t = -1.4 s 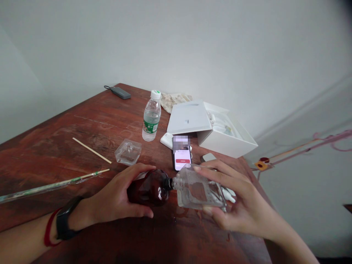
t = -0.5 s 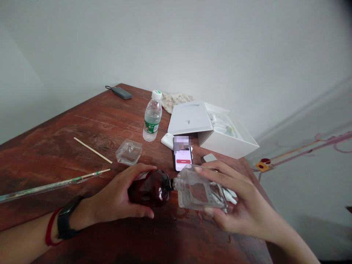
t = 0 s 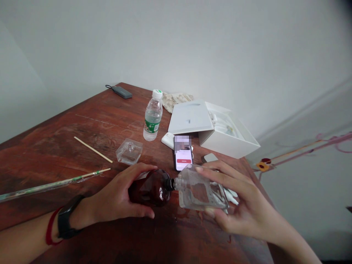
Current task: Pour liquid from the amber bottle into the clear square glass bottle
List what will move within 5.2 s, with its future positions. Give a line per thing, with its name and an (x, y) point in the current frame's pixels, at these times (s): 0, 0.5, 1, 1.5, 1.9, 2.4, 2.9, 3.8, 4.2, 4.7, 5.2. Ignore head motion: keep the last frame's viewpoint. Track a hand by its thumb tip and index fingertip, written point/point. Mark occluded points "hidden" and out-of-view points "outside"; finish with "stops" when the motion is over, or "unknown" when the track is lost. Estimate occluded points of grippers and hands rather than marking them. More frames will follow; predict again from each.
clear square glass bottle: (201, 190) (201, 190) (201, 190) (202, 190) (201, 190) (202, 189) (202, 189) (201, 189) (200, 190) (198, 193) (193, 196)
left hand: (155, 220)/(157, 170) (154, 220)/(157, 170) (154, 220)/(157, 170) (154, 221)/(157, 170) (155, 220)/(158, 171) (154, 221)/(157, 171) (153, 221)/(156, 171) (159, 222)/(160, 173) (158, 223)/(160, 173) (156, 227)/(157, 173) (149, 237)/(158, 176)
right hand: (207, 203)/(195, 172) (207, 202)/(195, 171) (208, 202)/(195, 172) (208, 202)/(194, 172) (208, 202)/(194, 172) (207, 202)/(194, 171) (207, 202)/(194, 171) (207, 203)/(196, 172) (207, 205)/(196, 172) (206, 211)/(198, 175) (203, 223)/(204, 180)

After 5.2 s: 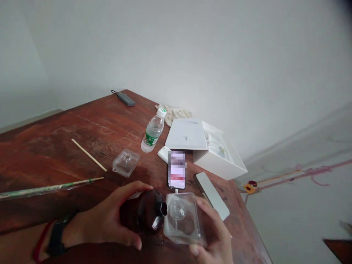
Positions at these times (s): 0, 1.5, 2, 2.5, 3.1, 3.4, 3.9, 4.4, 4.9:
amber bottle: (143, 212) (147, 203) (147, 195) (144, 192) (143, 200) (142, 203) (142, 205) (141, 204) (141, 201)
clear square glass bottle: (183, 219) hidden (180, 206) (175, 204) (181, 209) (182, 209) (183, 214) (185, 214) (183, 206)
left hand: (137, 260)/(151, 192) (138, 251)/(149, 183) (143, 228)/(148, 177) (146, 216)/(149, 174) (145, 227)/(153, 183) (143, 232)/(152, 185) (143, 236)/(152, 188) (141, 237)/(151, 187) (141, 232)/(149, 183)

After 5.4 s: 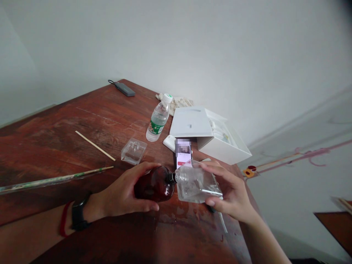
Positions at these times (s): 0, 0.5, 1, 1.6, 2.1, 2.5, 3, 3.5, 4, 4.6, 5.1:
amber bottle: (155, 184) (155, 188) (156, 189) (157, 190) stops
clear square glass bottle: (198, 184) (200, 189) (203, 188) (206, 190) (207, 191) (208, 191) (207, 192) (207, 192) (208, 193) stops
left hand: (158, 212)/(161, 168) (158, 219)/(162, 172) (159, 219)/(162, 171) (160, 220)/(163, 173) (160, 223)/(164, 173) stops
right hand: (203, 201)/(200, 167) (208, 210)/(201, 170) (205, 209)/(204, 172) (206, 211)/(206, 174) (206, 213)/(206, 175) (208, 213)/(207, 176) (208, 214)/(207, 176) (210, 215)/(207, 177) (212, 215)/(207, 177) (210, 214)/(207, 179) (208, 214)/(207, 181)

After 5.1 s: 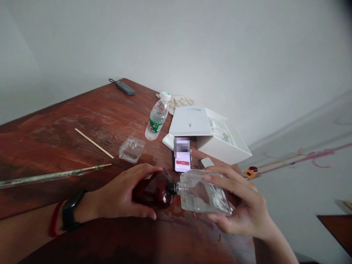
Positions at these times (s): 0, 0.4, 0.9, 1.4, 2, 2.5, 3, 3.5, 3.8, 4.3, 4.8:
right hand: (204, 212)/(203, 179) (203, 213)/(208, 183) (208, 216)/(209, 187) (207, 217)/(209, 187) (207, 218)/(210, 186) (208, 216)/(208, 184) (206, 214)/(205, 182) (206, 212)/(204, 182) (206, 214)/(204, 182) (206, 212)/(204, 183) (206, 214)/(202, 185)

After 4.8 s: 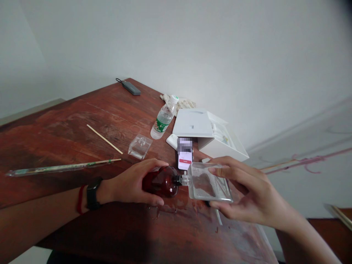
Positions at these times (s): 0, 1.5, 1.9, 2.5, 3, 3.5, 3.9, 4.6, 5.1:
amber bottle: (161, 181) (161, 182) (161, 182) (161, 181) (161, 182) (161, 180) (160, 176) (156, 171) (156, 170)
clear square glass bottle: (209, 182) (209, 181) (209, 181) (209, 181) (209, 181) (200, 184) (194, 179) (187, 175) (187, 177)
left hand: (163, 210)/(168, 169) (162, 208)/(168, 168) (163, 207)/(169, 168) (162, 207)/(168, 168) (162, 207)/(168, 168) (162, 204)/(167, 167) (162, 200)/(165, 163) (159, 188)/(156, 155) (159, 187)/(156, 155)
right hand: (210, 202)/(208, 177) (210, 200)/(206, 177) (211, 200)/(206, 177) (210, 201)/(203, 177) (210, 201)/(207, 175) (202, 201)/(208, 175) (197, 192)/(201, 167) (191, 190)/(192, 167) (191, 190)/(188, 168)

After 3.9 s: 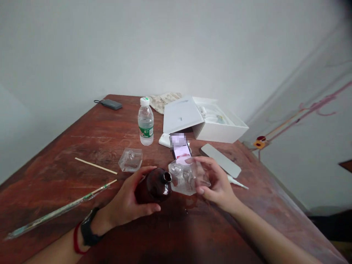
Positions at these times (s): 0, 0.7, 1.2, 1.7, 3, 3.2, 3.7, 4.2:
amber bottle: (153, 187) (150, 182) stops
clear square glass bottle: (188, 177) (181, 175) stops
left hand: (160, 212)/(156, 171) (154, 200)/(149, 164) (154, 199)/(149, 164) (154, 200)/(150, 164) stops
right hand: (194, 191)/(193, 161) (188, 190)/(186, 163) (187, 190)/(182, 167) stops

